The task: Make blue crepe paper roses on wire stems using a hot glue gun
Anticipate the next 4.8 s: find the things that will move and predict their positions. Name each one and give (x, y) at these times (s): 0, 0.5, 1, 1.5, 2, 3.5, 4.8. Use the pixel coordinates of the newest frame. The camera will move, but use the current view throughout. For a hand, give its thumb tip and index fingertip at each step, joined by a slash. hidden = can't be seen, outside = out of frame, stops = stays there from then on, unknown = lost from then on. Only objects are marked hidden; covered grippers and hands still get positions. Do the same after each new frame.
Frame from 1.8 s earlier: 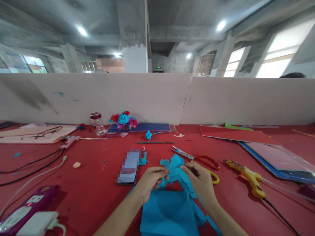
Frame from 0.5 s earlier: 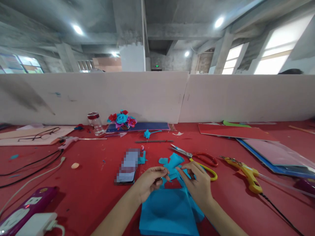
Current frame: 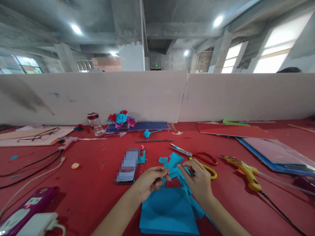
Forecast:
left hand: (169, 171)/(168, 174) (169, 171)/(168, 175) (169, 171)/(168, 174) (168, 169)/(166, 172) (171, 170)/(170, 174) (168, 167)/(173, 171) (166, 171)/(172, 169)
right hand: (179, 165)/(182, 169) (179, 166)/(182, 169) (178, 167)/(181, 173) (179, 167)/(185, 179) (175, 169)/(183, 181) (176, 167)/(178, 181) (175, 168)/(177, 183)

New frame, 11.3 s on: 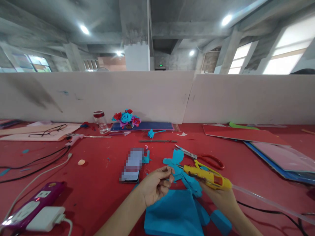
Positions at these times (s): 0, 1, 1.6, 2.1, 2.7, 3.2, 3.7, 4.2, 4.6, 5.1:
yellow hot glue gun: (209, 177) (213, 177) (218, 175) (213, 179) (208, 180) stops
left hand: (172, 170)/(171, 172) (173, 175)/(173, 174) (173, 167)/(173, 172) (170, 174)/(173, 176) (163, 177)/(170, 168) (161, 177)/(168, 168) (161, 177)/(168, 168) (162, 175)/(167, 174) (163, 177)/(169, 173) (162, 178)/(169, 170)
right hand: (198, 178)/(197, 178) (200, 178)/(200, 177) (204, 176)/(202, 172) (202, 180)/(199, 179) (199, 181)/(198, 184) (200, 182)/(198, 183) (200, 181)/(200, 183) (201, 183)/(200, 185) (200, 182)/(198, 183) (200, 182)/(198, 184)

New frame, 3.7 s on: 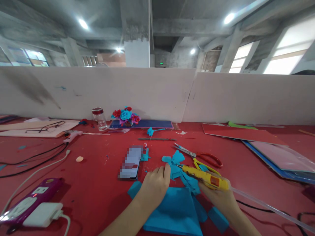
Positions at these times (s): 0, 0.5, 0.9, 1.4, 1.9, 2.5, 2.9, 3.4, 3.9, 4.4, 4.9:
yellow hot glue gun: (208, 178) (209, 179) (208, 179) (207, 179) (204, 180) (198, 181) (203, 178) (211, 174) (209, 179) (207, 179) (206, 184)
left hand: (160, 175)/(167, 166) (161, 173)/(166, 172) (162, 175)/(167, 171) (161, 176)/(168, 168) (160, 177)/(167, 168) (160, 176)/(166, 166) (161, 176)/(166, 166) (163, 175)/(168, 169) (171, 165)/(173, 170) (173, 167)/(175, 172) (170, 169)/(174, 171)

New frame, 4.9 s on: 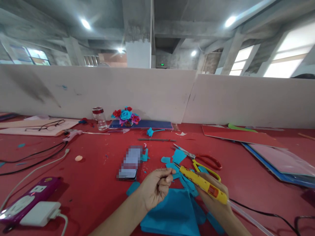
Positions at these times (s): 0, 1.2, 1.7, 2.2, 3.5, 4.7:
yellow hot glue gun: (205, 186) (210, 186) (209, 186) (223, 181) (223, 168) (223, 169)
right hand: (195, 183)/(194, 178) (198, 182)/(198, 178) (197, 183)/(196, 179) (207, 177)/(210, 178) (205, 169)/(209, 173) (206, 168)/(209, 173)

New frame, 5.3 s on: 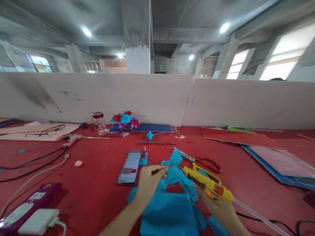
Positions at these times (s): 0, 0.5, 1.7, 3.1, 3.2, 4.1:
blue crepe paper rose with loose outer petals on a stem: (181, 175) (170, 172) (181, 176) stops
left hand: (168, 167)/(169, 168) (165, 167)/(166, 175) (169, 170)/(170, 174) (161, 174)/(168, 169) stops

